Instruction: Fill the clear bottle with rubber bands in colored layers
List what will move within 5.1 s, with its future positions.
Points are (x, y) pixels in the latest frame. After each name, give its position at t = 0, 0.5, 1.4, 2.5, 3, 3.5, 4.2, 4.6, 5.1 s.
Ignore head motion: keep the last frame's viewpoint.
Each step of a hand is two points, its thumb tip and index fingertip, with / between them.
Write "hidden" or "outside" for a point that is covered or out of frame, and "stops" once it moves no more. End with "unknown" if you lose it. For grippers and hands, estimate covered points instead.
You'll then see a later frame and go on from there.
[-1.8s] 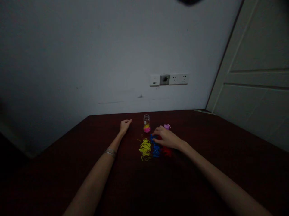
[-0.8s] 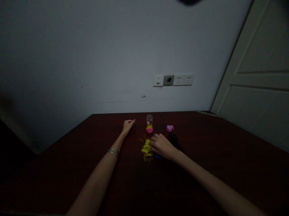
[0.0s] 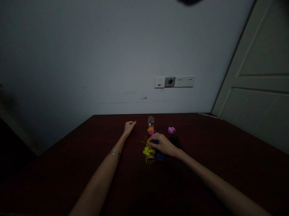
small bunch of yellow rubber bands: (147, 143) (151, 115) (151, 115) hidden hidden hidden hidden hidden hidden
left hand: (137, 121)/(136, 125) (137, 121)/(136, 126) (137, 121)/(136, 126) (136, 122)/(136, 125) (136, 122)/(136, 126) (137, 123)/(138, 125) (141, 142)/(145, 135) (143, 143)/(148, 135) (142, 140)/(145, 139)
right hand: (150, 143)/(147, 143) (153, 116)/(151, 117) (152, 116)/(150, 116) (154, 114)/(152, 114) (155, 115)/(153, 115) (179, 125)/(175, 121) (198, 138)/(195, 134) (200, 139)/(196, 136) (200, 139)/(197, 137)

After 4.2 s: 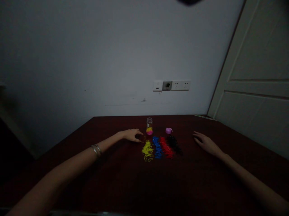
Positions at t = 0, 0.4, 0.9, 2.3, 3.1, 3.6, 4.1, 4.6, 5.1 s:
yellow rubber band: (144, 137) (144, 137) (144, 140) (149, 117) hidden hidden hidden hidden hidden
left hand: (140, 142)/(144, 136) (142, 143)/(147, 136) (141, 141)/(144, 140) (148, 118)/(148, 118) (148, 116)/(149, 117) (135, 122)/(136, 126) (133, 124)/(135, 126) stops
right hand: (195, 139)/(192, 135) (196, 139)/(193, 136) (196, 139)/(194, 137) (196, 139)/(194, 137) (196, 139)/(193, 137) (196, 140)/(193, 137) (180, 137)/(176, 132) (150, 151)/(146, 145) (150, 145)/(147, 146)

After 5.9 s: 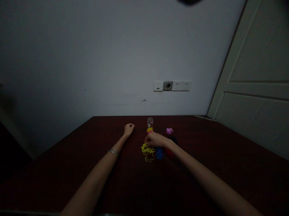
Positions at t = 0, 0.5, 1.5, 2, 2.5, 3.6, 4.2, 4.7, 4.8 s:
small bunch of yellow rubber bands: (144, 145) (145, 126) (149, 116) hidden hidden hidden hidden hidden hidden
yellow rubber band: hidden hidden hidden (137, 140) (137, 140) (138, 133) (151, 118) hidden hidden
left hand: (133, 125)/(135, 126) (133, 126)/(135, 126) (134, 126)/(135, 127) (134, 126)/(135, 127) (136, 128)/(137, 129) (135, 133)/(137, 134) (148, 117)/(149, 118) stops
right hand: (149, 144)/(145, 145) (147, 127)/(145, 126) (150, 117)/(150, 117) (151, 118)/(151, 117) (159, 120)/(158, 120) (186, 136)/(183, 134) stops

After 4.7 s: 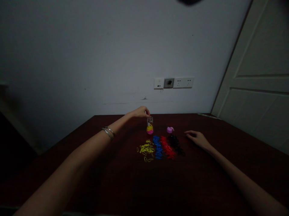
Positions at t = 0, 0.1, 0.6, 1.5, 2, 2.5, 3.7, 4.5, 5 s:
left hand: (148, 117)/(149, 117) (148, 116)/(149, 116) (135, 121)/(135, 124) (130, 120)/(133, 126) stops
right hand: (188, 135)/(184, 133) (188, 135)/(185, 134) (188, 135)/(184, 134) (156, 141)/(153, 141) (153, 141)/(150, 141) (146, 146)/(147, 140) (147, 141)/(145, 142) (147, 143)/(147, 142) (147, 138)/(147, 137)

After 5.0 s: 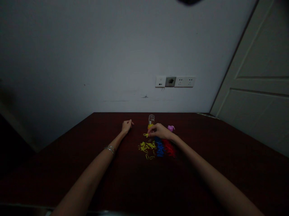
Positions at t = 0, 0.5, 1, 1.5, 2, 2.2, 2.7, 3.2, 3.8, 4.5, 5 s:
small bunch of yellow rubber bands: (146, 135) (152, 114) (151, 116) hidden hidden hidden hidden hidden hidden hidden hidden
left hand: (131, 120)/(134, 125) (132, 120)/(133, 125) (131, 120)/(133, 125) (132, 120)/(133, 125) (140, 127)/(139, 130) (148, 143)/(150, 140) (154, 149)/(153, 142) (152, 146)/(153, 144) (154, 146)/(154, 143) (148, 145)/(150, 145) (146, 146)/(150, 141)
right hand: (148, 136)/(148, 135) (154, 115)/(154, 115) (154, 114)/(152, 114) (157, 114)/(154, 114) (184, 128)/(182, 130) (191, 134)/(188, 135) (194, 135)/(191, 135) stops

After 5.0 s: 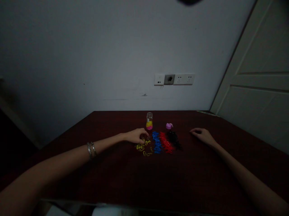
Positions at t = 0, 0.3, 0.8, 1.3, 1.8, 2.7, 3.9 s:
small bunch of yellow rubber bands: hidden hidden (142, 141) (143, 118) (150, 113) hidden hidden
left hand: (144, 143)/(149, 138) (139, 149)/(147, 142) (139, 141)/(142, 141) (141, 118)/(143, 119) (147, 113)/(149, 114) (148, 113)/(149, 114) (135, 131)/(136, 130)
right hand: (193, 133)/(190, 133) (193, 133)/(190, 133) (192, 133)/(190, 133) (192, 133)/(190, 133) (192, 133)/(190, 133) (164, 134)/(162, 133) (150, 134)/(147, 135)

